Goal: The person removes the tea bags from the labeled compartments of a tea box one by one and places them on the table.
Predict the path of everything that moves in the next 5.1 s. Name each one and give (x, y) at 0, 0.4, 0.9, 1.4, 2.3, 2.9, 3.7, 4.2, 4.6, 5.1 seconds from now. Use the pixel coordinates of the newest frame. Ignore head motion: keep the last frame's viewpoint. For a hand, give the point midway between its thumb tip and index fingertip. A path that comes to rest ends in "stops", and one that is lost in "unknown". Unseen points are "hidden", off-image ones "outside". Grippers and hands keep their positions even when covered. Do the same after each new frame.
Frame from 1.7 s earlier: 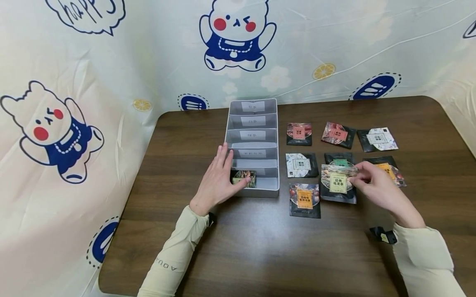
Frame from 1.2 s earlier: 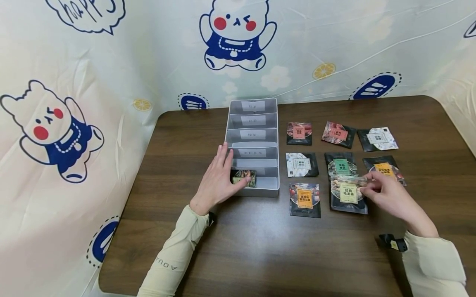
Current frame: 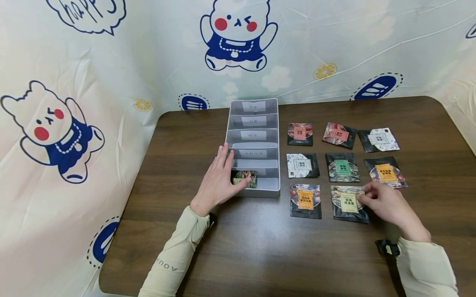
right hand: (355, 196) (355, 196) (357, 195) (345, 185) (257, 174) (246, 177) (243, 175) (241, 179) stops

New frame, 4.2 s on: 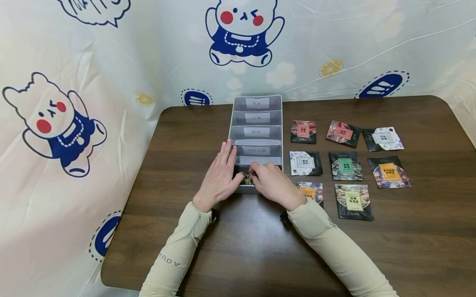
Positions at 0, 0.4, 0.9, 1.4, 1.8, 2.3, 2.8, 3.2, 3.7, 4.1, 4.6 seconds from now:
black tea bag with pale yellow label: (247, 177) (247, 177) (248, 177) (249, 178) (252, 176) (257, 170) (262, 165) (264, 164) (275, 163) (290, 163) (320, 167)
right hand: (244, 176) (244, 177) (245, 178) (247, 176) (250, 169) (257, 160) (263, 153) (266, 152) (277, 151) (293, 151) (326, 155)

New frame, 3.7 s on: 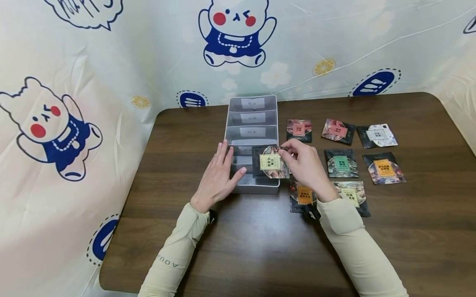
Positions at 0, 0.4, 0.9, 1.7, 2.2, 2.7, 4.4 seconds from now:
black tea bag with pale yellow label: (271, 162) (286, 161) (315, 165) (366, 181) (395, 195) (407, 203) (400, 204)
right hand: (273, 150) (288, 149) (321, 153) (375, 168) (402, 182) (413, 190) unknown

